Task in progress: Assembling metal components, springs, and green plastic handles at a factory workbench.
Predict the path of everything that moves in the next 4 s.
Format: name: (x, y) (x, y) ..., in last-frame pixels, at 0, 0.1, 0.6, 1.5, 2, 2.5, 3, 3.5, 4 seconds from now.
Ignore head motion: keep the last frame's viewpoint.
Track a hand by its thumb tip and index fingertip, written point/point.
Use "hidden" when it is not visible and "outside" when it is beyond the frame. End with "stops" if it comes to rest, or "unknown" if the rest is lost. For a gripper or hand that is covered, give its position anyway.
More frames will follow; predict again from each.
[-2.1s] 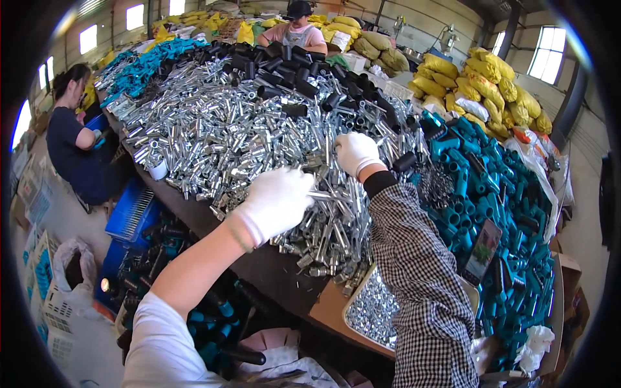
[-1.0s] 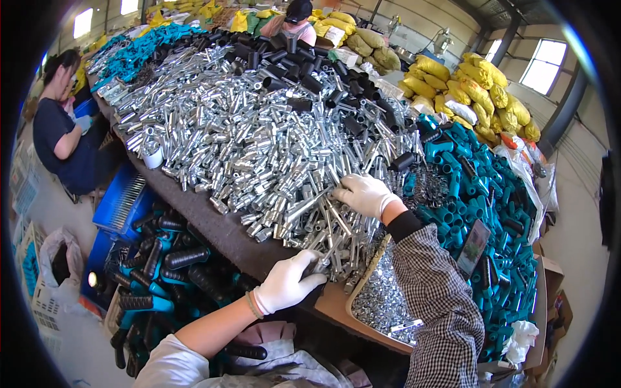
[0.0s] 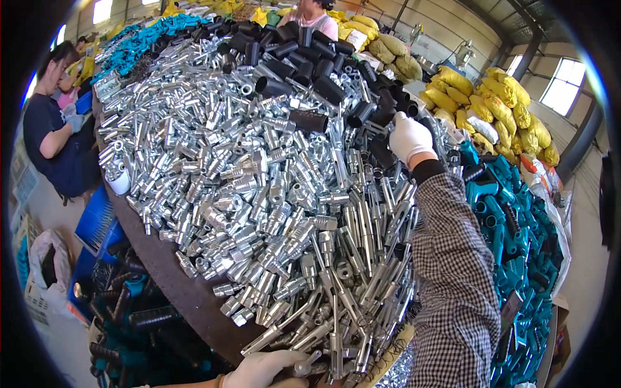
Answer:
slotted metal valve stem: (307, 366) (304, 368) (309, 369) (308, 360) (305, 342) (289, 339) outside outside outside
short metal sleeve: hidden hidden hidden hidden (392, 184) outside outside outside outside
black grip sleeve: hidden hidden (371, 142) (367, 166) stops
left hand: (301, 380)/(303, 362) (301, 381)/(304, 364) (303, 381)/(309, 364) (302, 377)/(301, 355) (305, 363)/(303, 340) (296, 354)/(298, 325) outside outside outside
right hand: (391, 129)/(392, 128) (388, 135)/(390, 134) (385, 142)/(395, 130) (393, 156)/(388, 155) (399, 197)/(407, 186) outside outside outside (438, 341)/(442, 332)

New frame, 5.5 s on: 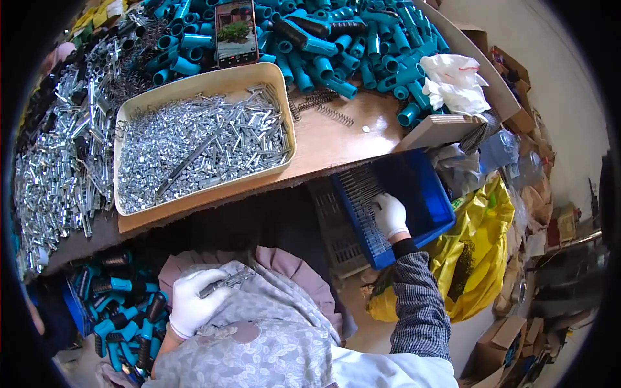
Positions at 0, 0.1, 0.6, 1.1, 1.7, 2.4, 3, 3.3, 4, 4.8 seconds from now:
slotted metal valve stem: (213, 287) (214, 287) (207, 281) (169, 282) (160, 290) (183, 308) (172, 301) (178, 293) (193, 296) (197, 324)
short metal sleeve: (239, 277) (239, 278) (230, 266) (175, 252) (167, 262) (200, 293) (186, 288) (192, 276) (213, 279) hidden
short coil spring: hidden hidden hidden (178, 231) (171, 241) (212, 282) (196, 276) (202, 264) hidden hidden
thin metal valve needle: hidden hidden hidden (216, 274) (213, 273) (222, 274) (190, 281) (197, 269) hidden hidden
teal slotted plastic barrel: hidden hidden hidden hidden hidden hidden hidden hidden (255, 250) (227, 308)
left hand: (228, 292)/(223, 276) (227, 293)/(222, 276) (219, 287)/(215, 270) (186, 287)/(169, 263) (174, 292)/(156, 270) (193, 311)/(186, 293) (183, 308)/(176, 291) (187, 300)/(182, 284) (208, 300)/(198, 279) (223, 334)/(210, 304)
right hand: (371, 204)/(370, 203) (370, 209)/(368, 208) (367, 202)/(370, 201) (217, 277)/(210, 266) (210, 279)/(209, 275) (220, 288)/(217, 275) (266, 144)/(256, 141) (347, 92)/(352, 80) (280, 230)/(271, 231) (238, 308)/(225, 288)

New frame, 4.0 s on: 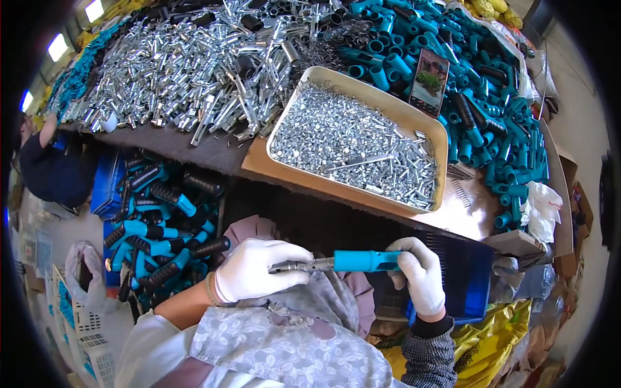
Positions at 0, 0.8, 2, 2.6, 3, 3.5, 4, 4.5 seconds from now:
slotted metal valve stem: (291, 267) (273, 292) hidden hidden hidden hidden hidden hidden
teal slotted plastic barrel: (368, 261) (313, 293) (315, 259) (314, 263) (291, 266) (310, 273) (304, 249) (302, 242)
small metal pin: hidden hidden (411, 162) (377, 205) (349, 236) (312, 274) (303, 249) (301, 242)
left hand: (304, 278)/(306, 256) (293, 313)/(303, 282) (309, 277)/(314, 246) (306, 281)/(309, 253) (294, 279)/(299, 257) (299, 291)/(306, 263) (292, 267)/(296, 236) (288, 262)/(292, 228)
right hand: (399, 257)/(390, 254) (322, 298)/(316, 275) (416, 155)/(422, 155) (396, 185)/(398, 184) (313, 269)/(312, 264) (316, 283)/(323, 271) (346, 145)/(351, 145) (360, 140)/(360, 135)

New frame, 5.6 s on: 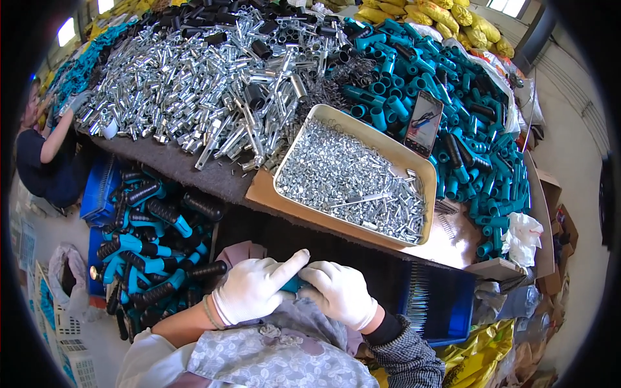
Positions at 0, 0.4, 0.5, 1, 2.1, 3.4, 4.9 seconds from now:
slotted metal valve stem: hidden hidden hidden hidden (242, 279) (281, 314) hidden
teal slotted plastic barrel: (293, 284) (294, 280) (310, 274) (297, 250) (255, 223) (315, 282) (327, 279)
black grip sleeve: (254, 96) (254, 96) (254, 96) (254, 96) (254, 96) (345, 250) (335, 277)
small metal pin: (322, 251) (307, 281) (315, 276) (296, 246) hidden hidden hidden
left hand: (290, 295)/(306, 251) (296, 294)/(299, 260) (297, 292)/(301, 264) (287, 267)/(291, 249) (235, 240)/(256, 223) (308, 287)/(313, 275) (332, 302)/(333, 261)
right hand: (301, 291)/(304, 275) (311, 285)/(310, 273) (333, 235)/(334, 228) (365, 185)/(362, 181) (251, 218)/(259, 199) (341, 265)/(358, 229) (448, 159)/(463, 143)

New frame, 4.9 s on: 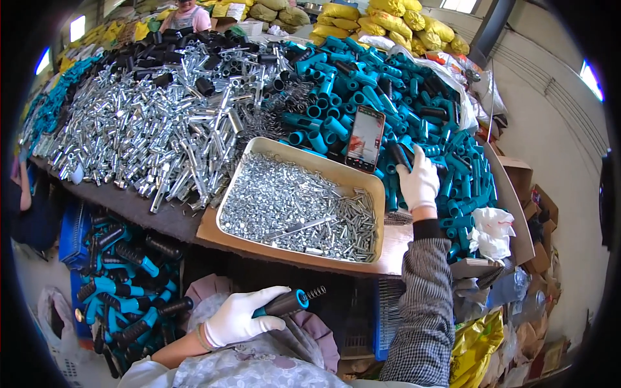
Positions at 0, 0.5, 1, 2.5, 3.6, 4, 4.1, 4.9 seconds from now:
teal slotted plastic barrel: (279, 306) (270, 303) (255, 311) (227, 301) hidden hidden hidden (259, 314)
black grip sleeve: (285, 304) (275, 301) (261, 308) (235, 300) (241, 339) (219, 305) (244, 334) (260, 332)
teal and black pistol handle: (402, 157) (375, 246) (327, 274) (294, 307) (287, 344) (253, 289) (277, 334) (269, 351)
left hand: (286, 327)/(284, 288) (280, 324)/(277, 285) (264, 330)/(260, 294) (230, 315)/(232, 286) (237, 334)/(232, 323) (243, 322)/(239, 310) (240, 327)/(242, 319) (133, 187)/(133, 179)
right hand: (396, 169)/(410, 149) (401, 236)/(378, 222) (354, 267)/(325, 248) (316, 302)/(293, 278) (308, 308)/(287, 292) (283, 335)/(274, 326) (286, 309)/(282, 308) (247, 321)/(247, 306)

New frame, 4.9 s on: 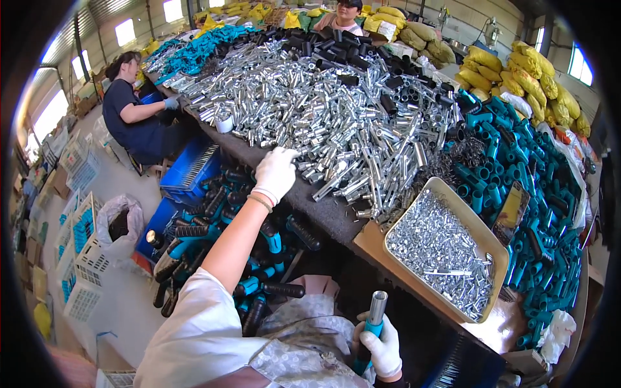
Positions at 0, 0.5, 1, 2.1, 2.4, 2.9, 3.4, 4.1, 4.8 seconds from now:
slotted metal valve stem: (377, 307) (370, 312) (367, 310) (367, 322) (363, 322) (364, 327) (365, 353) (371, 323) hidden
teal and black pistol handle: (360, 366) (367, 373) (410, 360) (419, 365) (420, 364) (424, 365) (417, 357) (433, 364) (367, 343)
metal nozzle fitting: hidden hidden (357, 280) (357, 299) (353, 302) (359, 315) (361, 314) (363, 312) (366, 306)
left hand: (291, 164)/(293, 156) (285, 164)/(275, 154) (357, 286)/(363, 274) (353, 309)/(365, 298) (355, 305)/(361, 291) (349, 327)/(362, 324) (346, 353)/(367, 344) (374, 324)/(373, 308) (353, 367)/(359, 354)
right hand: (363, 334)/(361, 319) (367, 335)/(356, 319) (360, 328)/(373, 304) (364, 338)/(373, 320) (362, 339)/(369, 321) (360, 338)/(370, 321) (366, 364)/(359, 353) (363, 333)/(374, 318) (365, 373)/(358, 365)

